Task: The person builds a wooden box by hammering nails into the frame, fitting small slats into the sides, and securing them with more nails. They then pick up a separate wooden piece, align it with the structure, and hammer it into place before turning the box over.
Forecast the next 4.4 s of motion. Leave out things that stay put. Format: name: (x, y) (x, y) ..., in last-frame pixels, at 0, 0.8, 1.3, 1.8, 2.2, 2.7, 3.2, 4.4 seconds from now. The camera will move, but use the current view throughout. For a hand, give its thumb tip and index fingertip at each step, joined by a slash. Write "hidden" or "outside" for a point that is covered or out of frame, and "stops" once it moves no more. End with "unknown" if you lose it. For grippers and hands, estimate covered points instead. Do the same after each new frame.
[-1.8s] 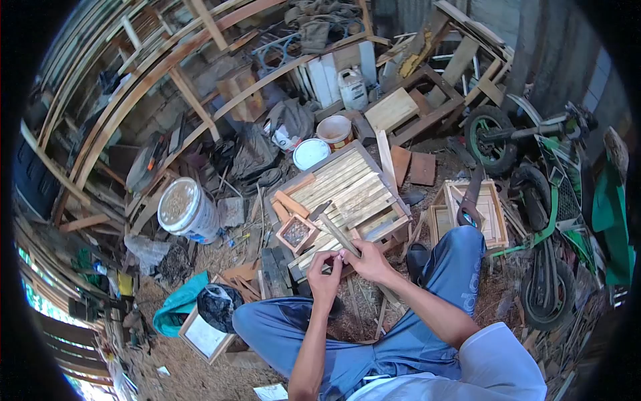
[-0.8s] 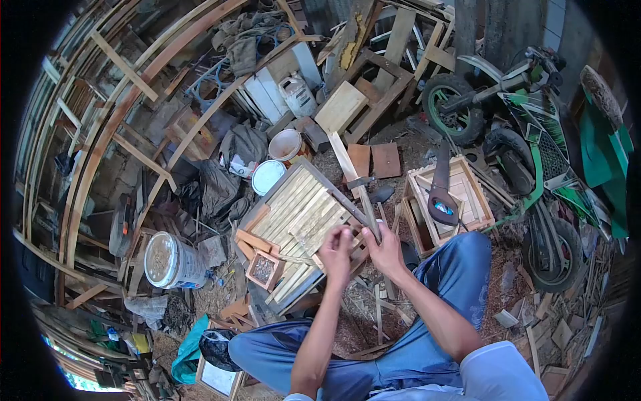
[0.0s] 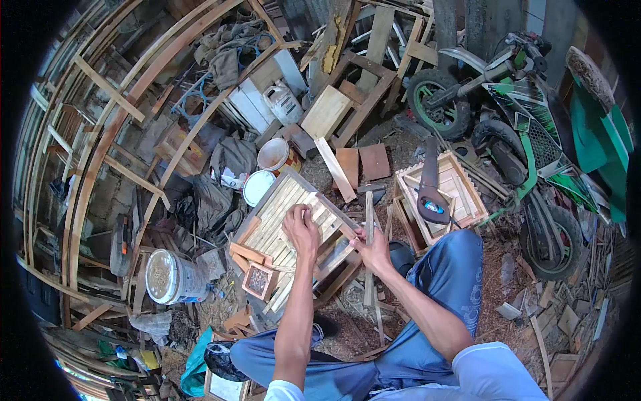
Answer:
wooden-handled claw hammer: (369, 225) (367, 227) (361, 214) (363, 216) stops
left hand: (308, 211)/(308, 208) (321, 203)/(320, 198) (317, 204)/(316, 199) (320, 204)/(318, 197) (323, 202)/(321, 196) (323, 201)/(321, 194) (323, 207)/(322, 204) (331, 219)/(330, 216)
right hand: (352, 241)/(360, 232) (353, 245)/(363, 240) (346, 229)/(354, 225) (346, 231)/(354, 225) (347, 230)/(353, 222) (348, 230)/(356, 226) (347, 229)/(356, 226) (345, 226)/(358, 219)

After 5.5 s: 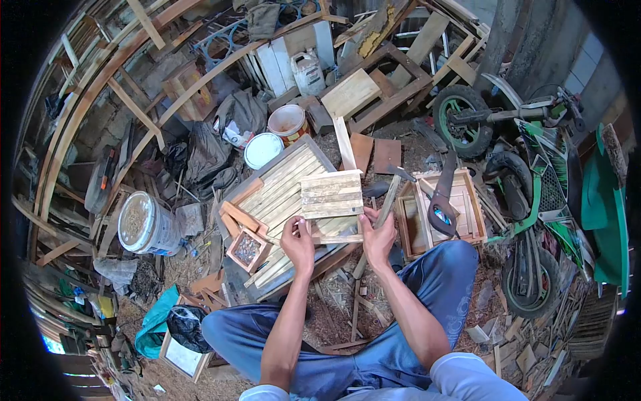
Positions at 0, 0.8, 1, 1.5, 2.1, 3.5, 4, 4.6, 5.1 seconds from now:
wooden-handled claw hammer: (386, 208) (385, 208) (385, 207) (386, 207) (385, 206) (384, 206) (384, 207) (383, 235) (376, 234)
left hand: (301, 220)/(301, 218) (301, 218)/(300, 215) (300, 218)/(299, 215) (352, 208)/(350, 204) (354, 211)/(354, 206) stops
right hand: (363, 216)/(373, 213) (364, 217)/(375, 213) (363, 216)/(374, 213) (364, 216)/(375, 212) (365, 215)/(376, 213) (364, 216)/(376, 215) (374, 214)/(381, 216) (380, 245)/(387, 243) (375, 247)/(381, 247)

